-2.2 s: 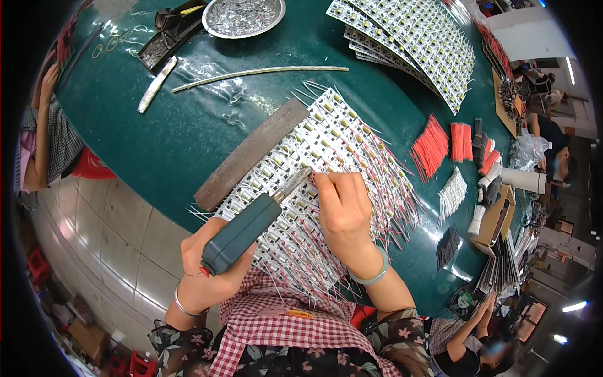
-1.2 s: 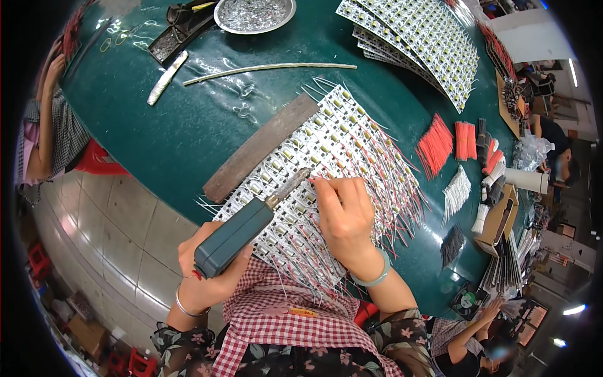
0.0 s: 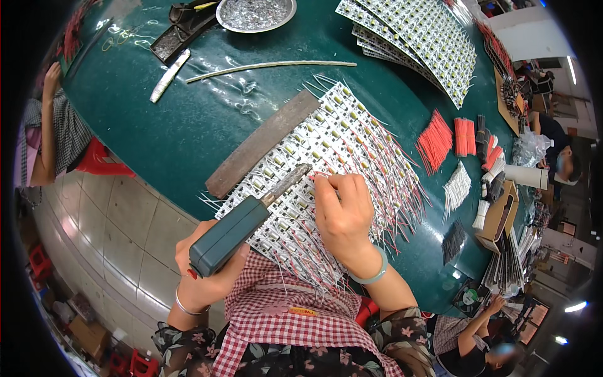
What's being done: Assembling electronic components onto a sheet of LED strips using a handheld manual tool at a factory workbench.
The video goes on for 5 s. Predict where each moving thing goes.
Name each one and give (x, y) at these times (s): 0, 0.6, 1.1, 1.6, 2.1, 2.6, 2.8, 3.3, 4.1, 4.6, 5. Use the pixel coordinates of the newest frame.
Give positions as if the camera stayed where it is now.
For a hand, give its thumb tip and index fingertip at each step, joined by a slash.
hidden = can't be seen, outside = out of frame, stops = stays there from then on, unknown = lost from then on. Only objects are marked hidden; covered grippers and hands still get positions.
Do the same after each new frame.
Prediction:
dark green soldering iron: (235, 233) (232, 240) (234, 241) (231, 243) (226, 250) (228, 251) (227, 251) (219, 256) (220, 262) (213, 262) (208, 256)
small bunch of thin red wires: (315, 176) (306, 185) (305, 184) (305, 184) (298, 195) (297, 195) (297, 194) (297, 195) (288, 206) (287, 207) (338, 173)
left hand: (244, 248)/(233, 232) (240, 255)/(231, 239) (241, 255)/(233, 242) (239, 256)/(229, 243) (233, 262)/(222, 248) (234, 264)/(223, 253) (234, 266)/(223, 254) (229, 267)/(218, 254) (229, 273)/(217, 262) (225, 275)/(214, 261) (221, 272)/(208, 255)
right hand: (321, 190)/(320, 177) (318, 201)/(312, 186) (315, 200)/(311, 185) (312, 195)/(310, 188) (308, 209)/(303, 197) (307, 208)/(301, 196) (306, 207)/(301, 196) (304, 206)/(302, 198) (297, 214)/(295, 209) (295, 213)/(293, 212) (340, 182)/(341, 177)

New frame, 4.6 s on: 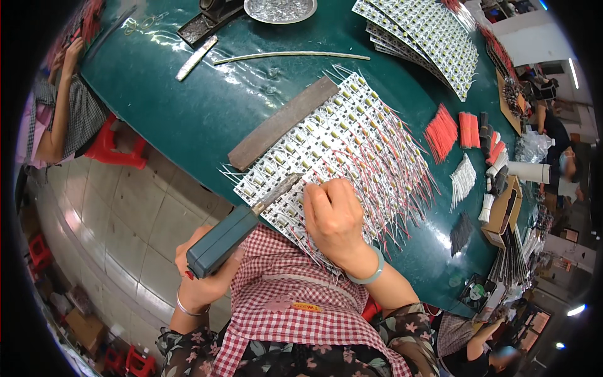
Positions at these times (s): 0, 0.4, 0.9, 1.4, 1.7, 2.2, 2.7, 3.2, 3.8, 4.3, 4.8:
dark green soldering iron: (228, 238) (223, 232) (235, 228) (211, 244) (209, 249) (228, 246) (229, 245) (234, 245) (219, 244) (208, 239) (230, 250)
small bunch of thin red wires: (305, 186) (354, 153) (356, 155) (331, 191) (306, 195) (301, 198) (299, 199) (299, 198) hidden hidden hidden
left hand: (239, 253)/(229, 237) (235, 249)/(224, 230) (243, 250)/(230, 232) (227, 262)/(215, 249) (225, 266)/(214, 252) (238, 261)/(228, 249) (241, 259)/(230, 247) (242, 258)/(232, 249) (230, 259)/(219, 246) (230, 253)/(219, 243) (240, 266)/(226, 250)
right hand: (312, 192)/(311, 189) (356, 162)/(358, 156) (366, 163)/(362, 156) (339, 199)/(338, 193) (311, 202)/(311, 200) (305, 205)/(307, 205) (303, 205)/(305, 209) (302, 204)/(306, 210) (301, 207)/(305, 214) (431, 138)/(436, 139) (450, 134)/(452, 135)

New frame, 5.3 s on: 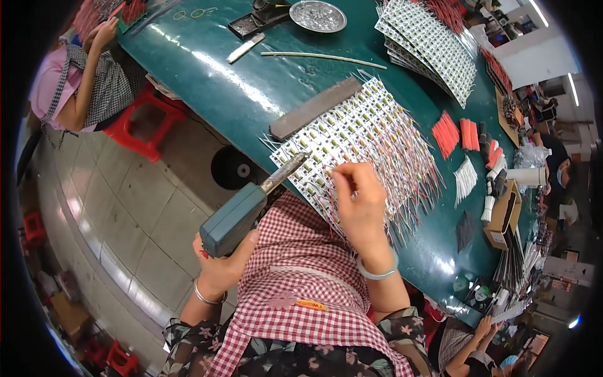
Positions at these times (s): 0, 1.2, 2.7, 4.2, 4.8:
dark green soldering iron: (237, 217) (241, 225) (247, 220) (225, 230) (223, 231)
left hand: (254, 237)/(246, 223) (254, 240)/(247, 230) (258, 238)/(244, 223) (242, 244)/(233, 233) (240, 243)/(233, 234)
right hand: (339, 176)/(341, 173) (320, 188)/(323, 185) (404, 172)/(406, 173) (309, 198)/(313, 194) (312, 197)/(306, 184)

